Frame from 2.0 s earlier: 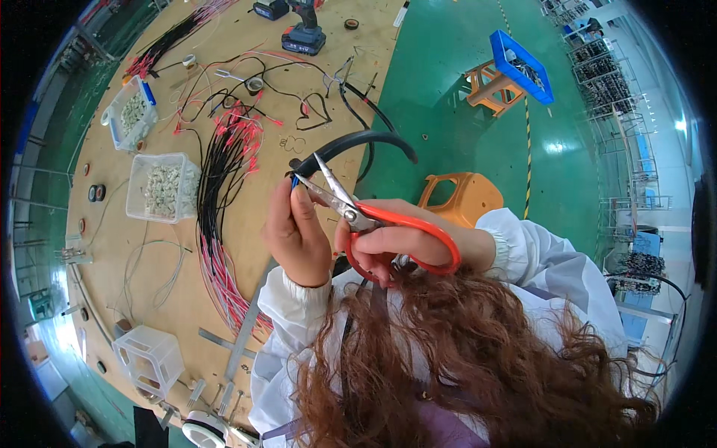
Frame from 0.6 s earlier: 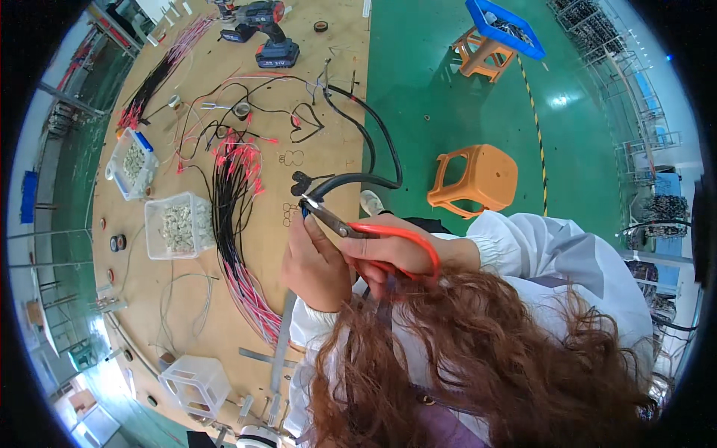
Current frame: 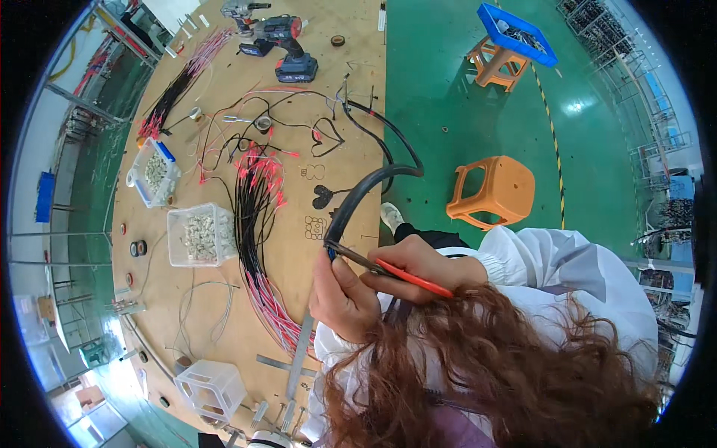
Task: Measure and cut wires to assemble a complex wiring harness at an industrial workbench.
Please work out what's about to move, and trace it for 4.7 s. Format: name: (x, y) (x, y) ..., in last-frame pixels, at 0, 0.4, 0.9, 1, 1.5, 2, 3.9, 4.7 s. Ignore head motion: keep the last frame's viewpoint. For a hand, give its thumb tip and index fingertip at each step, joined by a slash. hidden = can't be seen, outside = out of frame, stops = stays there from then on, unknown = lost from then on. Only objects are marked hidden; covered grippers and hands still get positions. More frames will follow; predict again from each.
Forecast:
orange-handled scissors: (387, 269) (387, 254) (369, 195) (357, 176) (331, 176) stops
black-sleeved wiring harness: (412, 170) (431, 178) (383, 224) (380, 216) (381, 213) (377, 118) (386, 140) (388, 194)
left hand: (336, 259)/(325, 245) (354, 266)/(345, 254) (288, 267)/(290, 255) (297, 273)/(298, 259) (308, 272)/(301, 262) (359, 267)/(348, 284) (281, 263)/(298, 266) (321, 245)/(304, 242)
right hand: (369, 284)/(378, 277) (369, 276)/(372, 268) (346, 163)/(336, 199) (328, 167)/(337, 185) (321, 235)/(326, 237) (382, 257)/(374, 257) (337, 248)/(329, 231) (295, 223)/(315, 235)

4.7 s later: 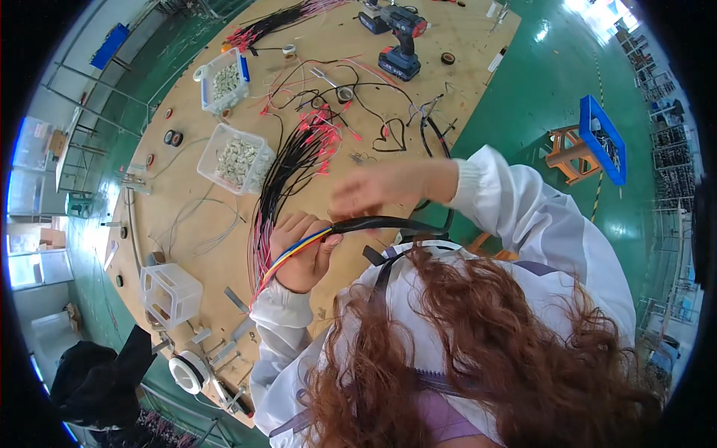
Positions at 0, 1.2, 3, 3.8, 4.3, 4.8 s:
black-sleeved wiring harness: (420, 225) (388, 175) (468, 253) (494, 208) (547, 125) (486, 63)
left hand: (344, 235)/(330, 224) (335, 235)/(333, 242) (378, 331)/(379, 327) (261, 348)/(264, 342) (407, 220)/(412, 227) (419, 149)/(415, 149)
right hand: (334, 207)/(343, 224) (343, 86)/(336, 90) (373, 330)/(375, 312) (480, 191)/(492, 192) (535, 95)/(536, 90) (511, 59)/(498, 54)

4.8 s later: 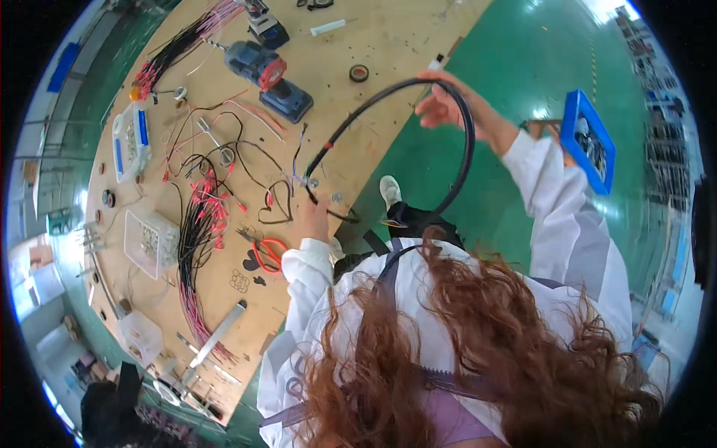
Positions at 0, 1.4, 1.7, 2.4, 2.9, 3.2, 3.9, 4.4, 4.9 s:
black-sleeved wiring harness: (406, 84) (300, 118) (323, 96) (282, 123) (292, 109) (311, 95) (302, 120) (275, 143) (284, 139)
left hand: (319, 204)/(319, 199) (220, 208)/(217, 208) (233, 211)/(238, 203) (235, 193)/(250, 186) (225, 198)/(242, 184) (235, 202)/(250, 194) (228, 227)/(240, 216) (221, 235)/(234, 223) (229, 223)/(246, 214)
right hand: (436, 88)/(418, 77) (236, 272)/(226, 284) (222, 171)/(213, 167) (233, 169)/(245, 173) (247, 175)/(252, 180) (257, 173)/(251, 176) (274, 184)/(267, 174) (308, 187)/(305, 183) (230, 210)/(252, 220)

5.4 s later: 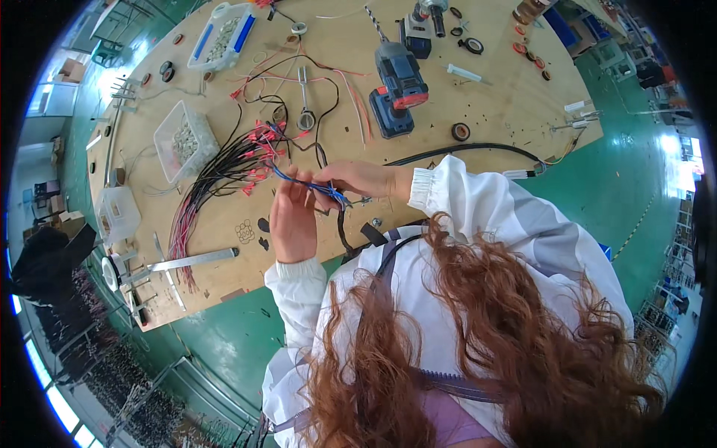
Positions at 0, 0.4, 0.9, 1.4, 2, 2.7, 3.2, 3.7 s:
black-sleeved wiring harness: (392, 164) (415, 161) (402, 152) (370, 167) (353, 172) (386, 155) (401, 160) (395, 164)
left hand: (283, 194)/(294, 175) (260, 182)/(266, 176) (263, 163)/(270, 159) (296, 162)/(316, 163) (283, 159)/(308, 163) (264, 147)/(279, 139) (306, 188)/(303, 189) (299, 216)/(306, 232)
right hand: (318, 174)/(324, 203) (323, 140)/(319, 171) (334, 143)/(337, 168) (283, 137)/(280, 152) (287, 127)/(295, 132) (313, 180)/(315, 173) (316, 190)/(322, 194) (320, 228)/(335, 230)

